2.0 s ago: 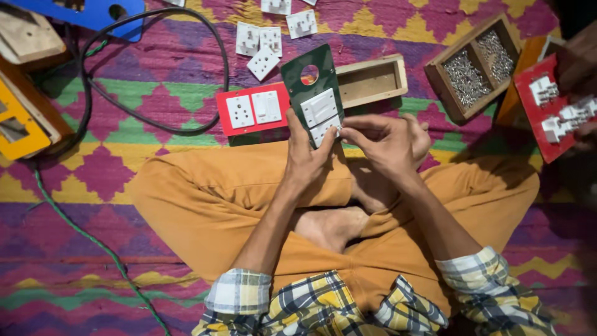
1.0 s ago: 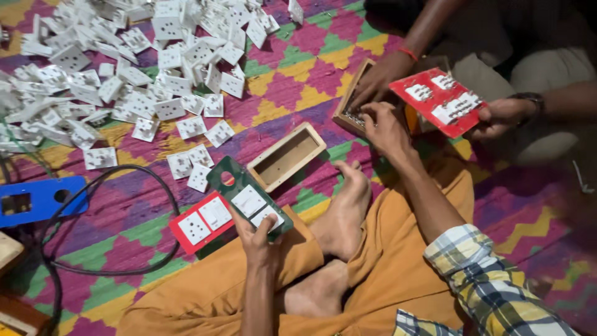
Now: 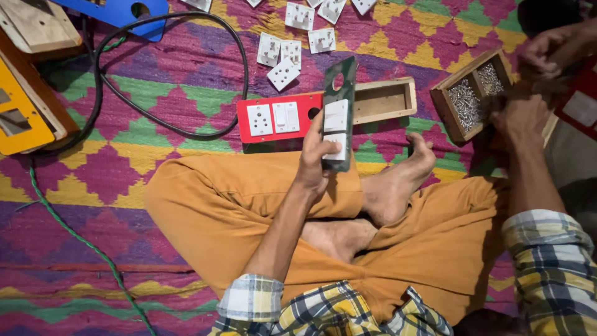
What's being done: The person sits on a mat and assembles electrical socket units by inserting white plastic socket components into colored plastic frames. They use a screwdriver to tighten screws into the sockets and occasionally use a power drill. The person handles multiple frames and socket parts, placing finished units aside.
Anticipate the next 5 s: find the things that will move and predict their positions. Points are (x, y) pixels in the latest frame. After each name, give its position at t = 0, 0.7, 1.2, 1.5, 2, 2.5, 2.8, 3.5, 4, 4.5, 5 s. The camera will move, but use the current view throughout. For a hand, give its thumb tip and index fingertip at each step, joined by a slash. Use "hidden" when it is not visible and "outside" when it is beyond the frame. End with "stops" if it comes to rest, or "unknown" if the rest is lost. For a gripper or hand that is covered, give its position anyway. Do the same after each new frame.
dark green socket plate with white switch and socket: (338, 114) (364, 135) (358, 135) (359, 135) (354, 136) (351, 141) (324, 120) (345, 130) (376, 111) (375, 95) (430, 124)
left hand: (335, 146)/(336, 109) (346, 156)/(363, 142) (342, 152)/(367, 135) (344, 154)/(367, 136) (340, 155)/(358, 143) (340, 158)/(358, 142) (341, 148)/(320, 107) (340, 164)/(338, 111) (365, 143)/(373, 90) (355, 115)/(373, 74) (308, 140)/(310, 101)
right hand: (495, 102)/(500, 99) (368, 164)/(379, 153) (361, 169)/(373, 155) (362, 164)/(376, 149) (372, 171)/(371, 158) (373, 167)/(386, 151) (426, 137)/(434, 128) (434, 143)/(439, 132) (431, 147)/(429, 140) (429, 145)/(427, 138) (441, 139)/(436, 134)

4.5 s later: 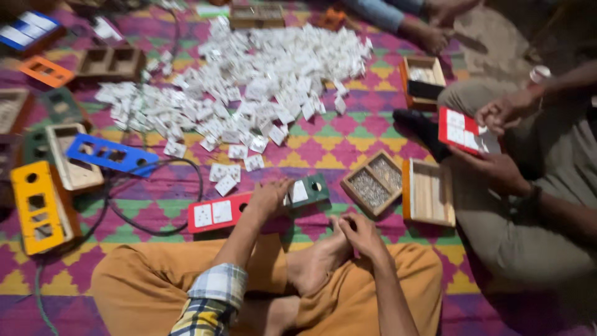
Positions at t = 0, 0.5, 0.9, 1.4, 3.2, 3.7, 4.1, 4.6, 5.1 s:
left hand: (285, 208)/(290, 177) (206, 215)/(215, 192) (343, 234)/(348, 220) (151, 276)/(165, 268) outside unknown
right hand: (340, 220)/(343, 216) (345, 214)/(348, 212) (381, 209)/(367, 213) (323, 221)/(322, 224) outside unknown

